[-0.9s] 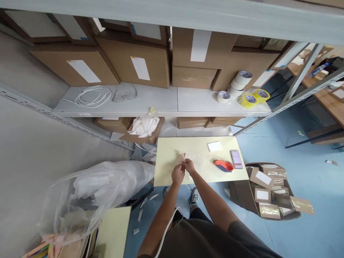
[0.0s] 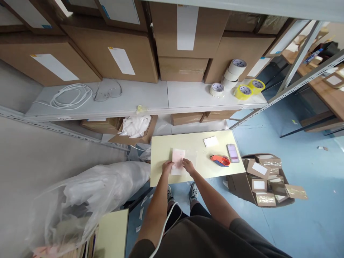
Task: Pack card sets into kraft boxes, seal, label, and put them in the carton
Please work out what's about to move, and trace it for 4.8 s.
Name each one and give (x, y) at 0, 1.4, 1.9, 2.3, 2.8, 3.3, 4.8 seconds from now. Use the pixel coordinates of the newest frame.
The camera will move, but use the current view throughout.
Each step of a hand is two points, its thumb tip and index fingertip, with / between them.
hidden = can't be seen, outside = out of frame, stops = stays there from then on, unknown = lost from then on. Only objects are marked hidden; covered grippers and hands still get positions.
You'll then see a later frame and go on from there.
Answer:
pink card set in clear wrap: (178, 161) (160, 149) stops
left hand: (174, 163)/(174, 163) (150, 151)/(152, 148) (149, 170)/(150, 164) unknown
right hand: (180, 162)/(179, 160) (160, 149)/(161, 148) (163, 169)/(164, 160) (150, 198)/(147, 185) outside outside outside

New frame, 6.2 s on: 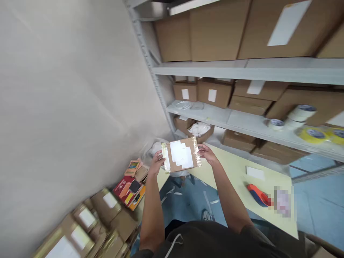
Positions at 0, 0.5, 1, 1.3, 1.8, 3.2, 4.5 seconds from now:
small kraft box with white labels: (181, 155) (213, 149) (218, 164) (218, 165) (219, 162) (227, 159) (222, 163)
left hand: (166, 159)/(164, 152) (201, 145)/(201, 141) (207, 161)/(209, 158) (206, 166)/(206, 163) (211, 167)/(211, 168) (225, 166)/(223, 154) (216, 176)/(222, 170)
right hand: (198, 153)/(197, 147) (228, 156)/(230, 151) (228, 174)/(233, 173) (225, 181)/(228, 176) (220, 178)/(223, 171) (232, 167)/(229, 169) (220, 169)/(227, 166)

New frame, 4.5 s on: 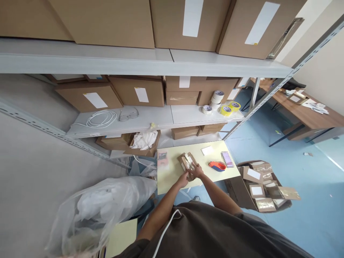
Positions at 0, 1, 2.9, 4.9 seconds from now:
orange and blue tape dispenser: (217, 166) (217, 166) (197, 161) (205, 161)
left hand: (190, 180)/(191, 169) (186, 174)/(189, 168) (190, 168)/(193, 163) (180, 163)/(175, 160)
right hand: (188, 170)/(191, 162) (196, 168)/(189, 160) (198, 163)/(197, 162) (205, 162)/(208, 162)

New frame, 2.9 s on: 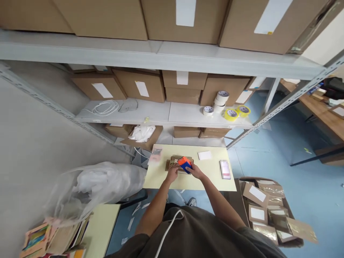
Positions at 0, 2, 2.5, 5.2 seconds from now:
small kraft box with white labels: (178, 164) (181, 164) (183, 164) (182, 157)
orange and blue tape dispenser: (185, 165) (195, 167) (194, 167) (210, 176)
left hand: (178, 171)/(182, 166) (170, 162)/(166, 158) (176, 171)/(180, 157) (174, 157)/(168, 150)
right hand: (186, 167)/(186, 165) (194, 167)/(199, 168) (194, 168)/(198, 169) (192, 162)/(194, 159)

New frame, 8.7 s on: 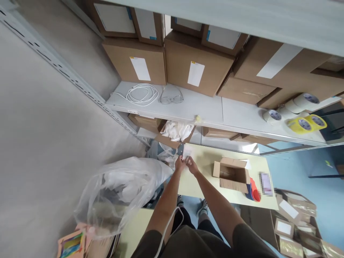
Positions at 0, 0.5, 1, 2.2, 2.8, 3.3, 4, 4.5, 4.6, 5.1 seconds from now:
pink card set in clear wrap: (184, 152) (206, 163) (266, 179) (289, 201) (289, 201) hidden hidden hidden hidden hidden
orange and blue tape dispenser: (253, 191) (253, 191) (253, 191) (253, 191) (253, 191) (253, 191) (253, 191) (249, 183) (248, 184) (255, 178)
left hand: (183, 160)/(183, 156) (195, 161)/(194, 156) (237, 172)/(233, 172) (224, 185)/(222, 175) (219, 178)/(213, 165) (218, 175)/(219, 162) (221, 177)/(223, 167) (222, 175)/(223, 165) (222, 176)/(222, 166) (225, 181)/(223, 170)
right hand: (185, 161)/(186, 156) (205, 161)/(204, 158) (245, 165)/(240, 159) (252, 184)/(248, 179) (236, 184)/(232, 179) (236, 185)/(238, 175) (248, 186)/(251, 177) (248, 190)/(246, 188) (244, 191)/(243, 188) (255, 187)/(253, 181)

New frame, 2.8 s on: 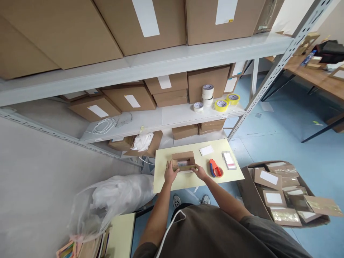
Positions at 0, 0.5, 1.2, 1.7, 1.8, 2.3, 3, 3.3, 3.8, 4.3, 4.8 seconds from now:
small kraft box with white labels: (184, 162) (185, 163) (190, 162) (191, 161) (192, 162) (194, 164) (191, 165) stops
orange and blue tape dispenser: (215, 168) (215, 168) (215, 168) (212, 165) (213, 166) (209, 158) (197, 161) (197, 162) (197, 163) (205, 163) (200, 162)
left hand: (178, 169)/(172, 160) (179, 167)/(177, 156) (184, 168)/(185, 159) (185, 166)/(185, 158) (184, 167)/(185, 159) (187, 170)/(186, 162) (191, 170)/(188, 160) (186, 159)/(186, 157) (189, 156)/(190, 159) (177, 157)/(179, 159) (180, 160)/(181, 164)
right hand: (191, 169)/(191, 166) (193, 170)/(196, 161) (203, 167)/(205, 158) (211, 172)/(211, 170) (209, 174)/(210, 172) (210, 166)/(209, 161) (198, 164)/(197, 159) (198, 165)/(197, 160) (198, 164)/(198, 161) (204, 162)/(210, 164) (199, 162)/(204, 163)

